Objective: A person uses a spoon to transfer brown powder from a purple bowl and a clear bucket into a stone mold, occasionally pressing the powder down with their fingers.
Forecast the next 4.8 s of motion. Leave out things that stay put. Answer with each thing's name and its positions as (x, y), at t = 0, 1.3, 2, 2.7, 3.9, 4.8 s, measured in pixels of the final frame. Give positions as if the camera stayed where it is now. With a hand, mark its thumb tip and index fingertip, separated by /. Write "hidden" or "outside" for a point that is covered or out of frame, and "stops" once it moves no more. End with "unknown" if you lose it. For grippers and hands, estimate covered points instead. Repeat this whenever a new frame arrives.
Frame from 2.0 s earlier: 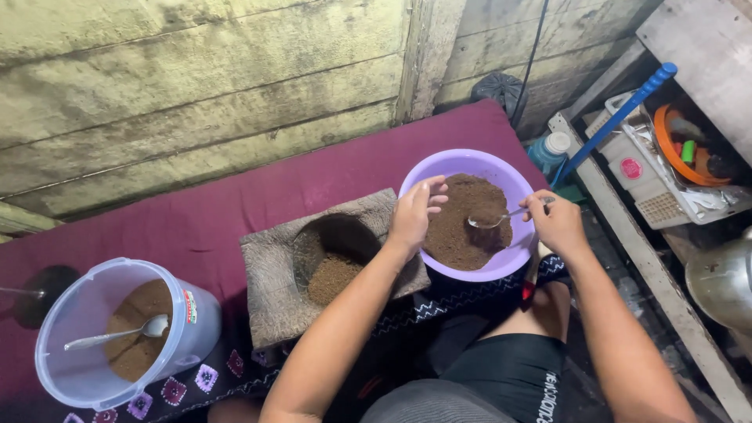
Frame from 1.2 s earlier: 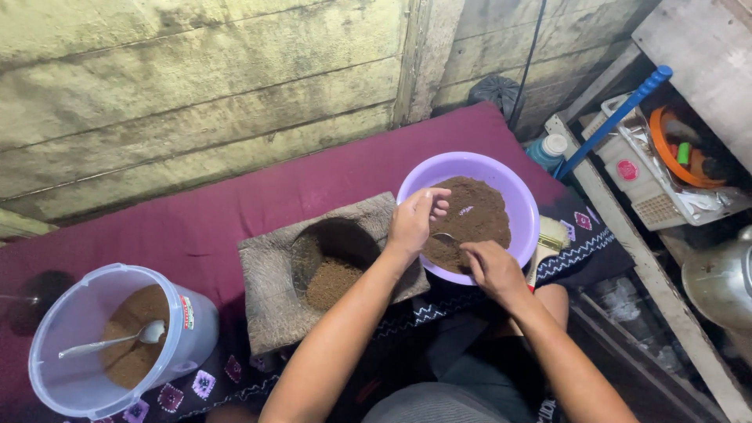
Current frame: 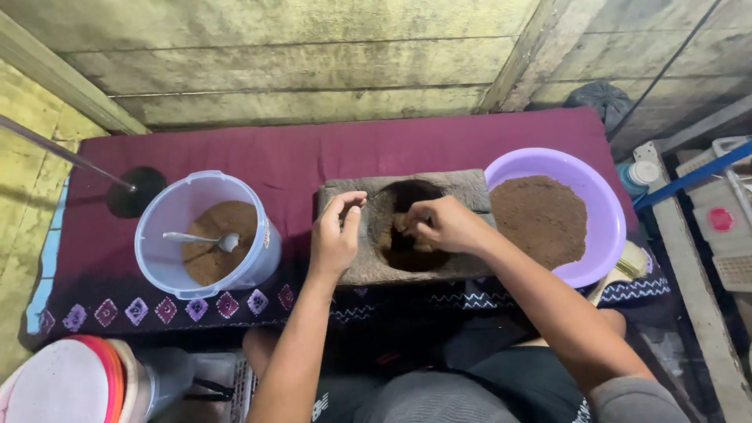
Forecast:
metal spoon: (405, 226) (403, 202) (443, 247) (440, 196) (590, 230) (589, 209)
left hand: (355, 207)/(365, 194) (349, 204)/(364, 196) (352, 204)/(367, 198) (359, 196)/(389, 182) (528, 174)/(542, 160) (523, 172)/(540, 178)
right hand: (414, 227)/(408, 228) (412, 198)/(407, 193) (440, 239)/(443, 247) (455, 172)/(449, 186) (602, 221)/(593, 227) (597, 212)/(595, 209)

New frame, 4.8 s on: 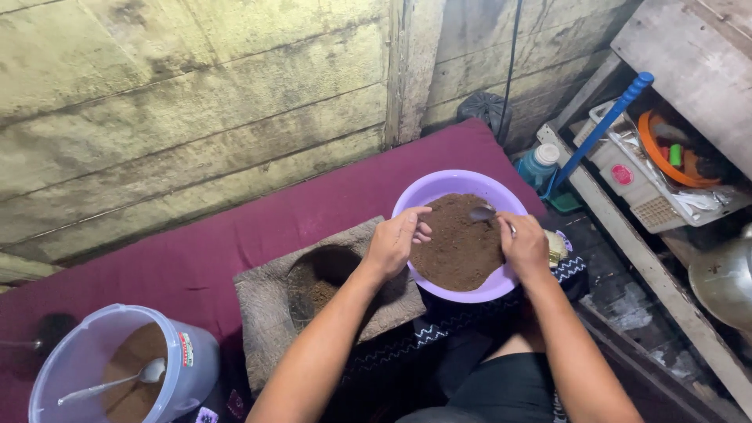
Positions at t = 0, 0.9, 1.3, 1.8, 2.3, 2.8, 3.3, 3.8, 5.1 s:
metal spoon: (493, 217) (490, 240) (484, 212) (314, 318) (347, 288) (356, 309) (335, 276) (335, 272) (488, 200)
left hand: (411, 213)/(430, 212) (413, 220)/(429, 215) (401, 236)/(412, 233) (274, 299)/(287, 295) (262, 301)/(278, 298) (264, 299)/(278, 297) (266, 284)/(290, 259) (276, 280)/(316, 248) (398, 200)/(424, 193)
right hand: (500, 219)/(498, 216) (502, 246)/(495, 241) (537, 212)/(521, 212) (321, 319)/(313, 322) (346, 290)/(353, 285) (357, 299)/(358, 304) (348, 255)/(345, 268) (346, 250)/(343, 264) (502, 187)/(497, 191)

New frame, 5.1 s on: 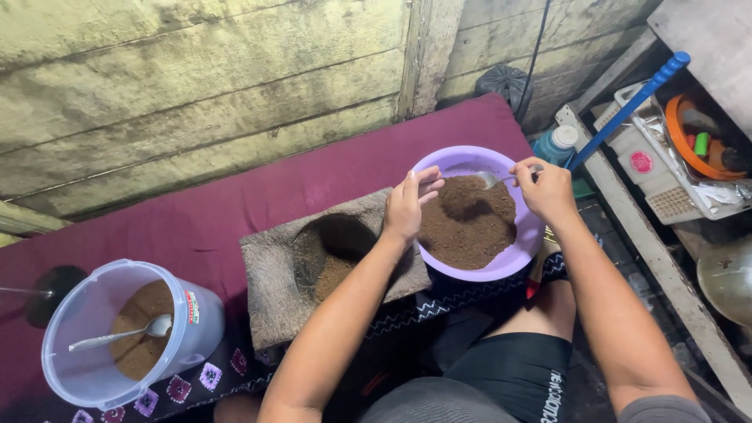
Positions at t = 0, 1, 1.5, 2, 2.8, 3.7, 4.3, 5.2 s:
metal spoon: (503, 179) (463, 234) (493, 234) (481, 193) (519, 192) (314, 241) (352, 246) (354, 277)
left hand: (410, 172)/(436, 167) (415, 172)/(442, 170) (414, 173)/(442, 172) (414, 173)/(441, 170) (417, 183)/(430, 171) (259, 276)/(272, 258) (263, 281)/(277, 264) (267, 274)/(278, 255)
right hand: (519, 165)/(512, 170) (474, 239)/(474, 244) (498, 243)/(497, 245) (491, 199)/(487, 194) (554, 197)/(538, 192) (327, 243)/(322, 240) (369, 244)/(372, 243) (369, 265)/(370, 263)

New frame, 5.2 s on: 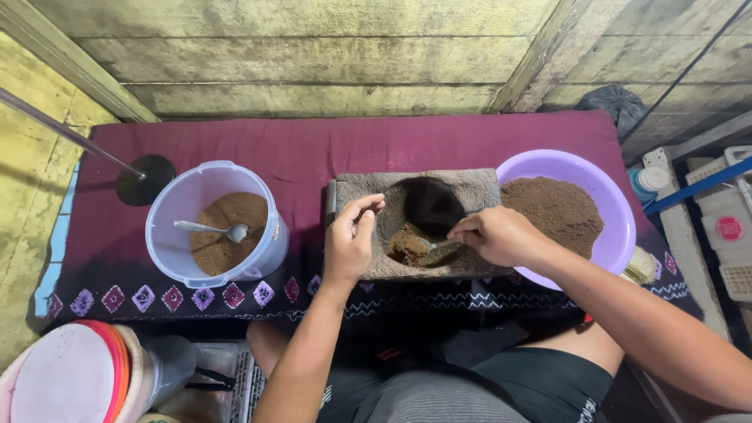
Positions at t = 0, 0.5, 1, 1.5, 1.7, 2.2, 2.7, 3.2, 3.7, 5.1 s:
metal spoon: (437, 244) (452, 206) (492, 199) (604, 200) (595, 209) (610, 196) (550, 235) (595, 219) (577, 202) (424, 231)
left hand: (369, 213)/(383, 199) (374, 198)/(406, 181) (405, 183)/(448, 170) (541, 179)/(554, 176) (540, 190)/(550, 193) (538, 190)/(543, 191) (534, 191)/(542, 192) (513, 219)/(516, 197) (488, 274)/(490, 236) (364, 222)/(368, 194)
right hand: (458, 236)/(454, 236) (483, 196)/(471, 197) (524, 188)/(506, 185) (640, 198)/(622, 201) (619, 210)/(613, 208) (636, 212)/(634, 213) (554, 269)/(562, 248) (618, 246)/(610, 246) (607, 230)/(590, 218) (444, 232)/(440, 234)

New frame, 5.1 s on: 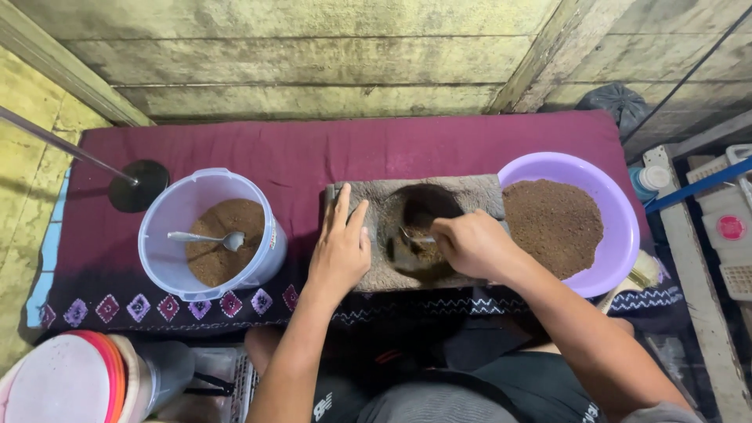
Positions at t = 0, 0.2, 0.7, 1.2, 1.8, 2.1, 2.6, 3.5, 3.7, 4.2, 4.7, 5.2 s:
metal spoon: (423, 240) (409, 216) (409, 208) (420, 209) (437, 249) (445, 265) (437, 250) (491, 211) (549, 202) (604, 202) (646, 193) (639, 205)
left hand: (361, 232)/(365, 203) (362, 232)/(365, 205) (361, 234)/(364, 208) (362, 235)/(364, 209) (361, 234)/(364, 208) (362, 233)/(364, 208) (368, 229)/(375, 210) (402, 193)/(442, 179) (453, 174)/(498, 167) (538, 157)/(550, 156) (503, 223)/(492, 185) (498, 245)/(472, 204)
right hand: (444, 240)/(440, 242) (428, 209)/(428, 218) (435, 205)/(414, 197) (452, 219)/(433, 198) (463, 246)/(474, 255) (458, 260)/(454, 261) (457, 241)/(452, 245) (526, 193)/(509, 204) (589, 191)/(570, 203) (636, 234)/(621, 211) (684, 224)/(673, 214) (674, 236)/(659, 227)

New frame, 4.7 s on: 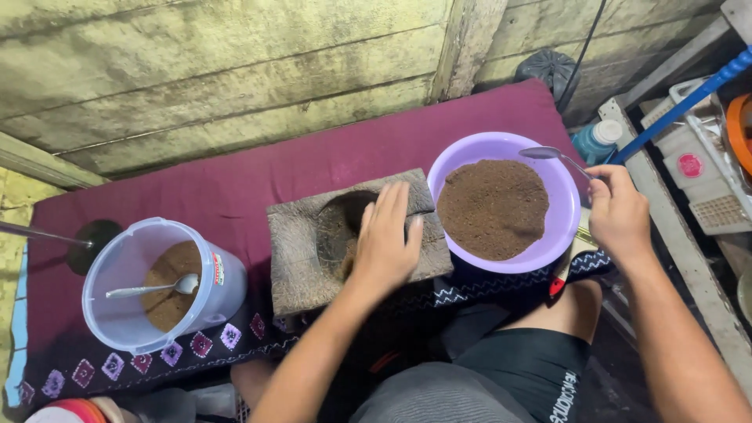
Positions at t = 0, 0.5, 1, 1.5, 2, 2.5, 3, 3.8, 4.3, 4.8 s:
metal spoon: (562, 159) (552, 173) (497, 174) (352, 264) (341, 243) (354, 239) (374, 243) (378, 278) (373, 271) (371, 228)
left hand: (418, 219)/(405, 184) (426, 239)/(394, 205) (355, 231)/(332, 196) (306, 245)/(290, 203) (302, 260)/(289, 220) (303, 261)/(290, 223) (303, 261)/(289, 222) (304, 257)/(291, 217) (308, 251)/(293, 210) (297, 220)/(322, 200)
right hand: (599, 183)/(591, 174) (587, 197)/(575, 191) (535, 195)/(520, 188) (370, 281)/(364, 266) (377, 247)/(355, 236) (384, 248)/(367, 232) (396, 246)/(399, 244) (406, 279)/(403, 280) (392, 257)/(388, 261) (398, 217)/(390, 222)

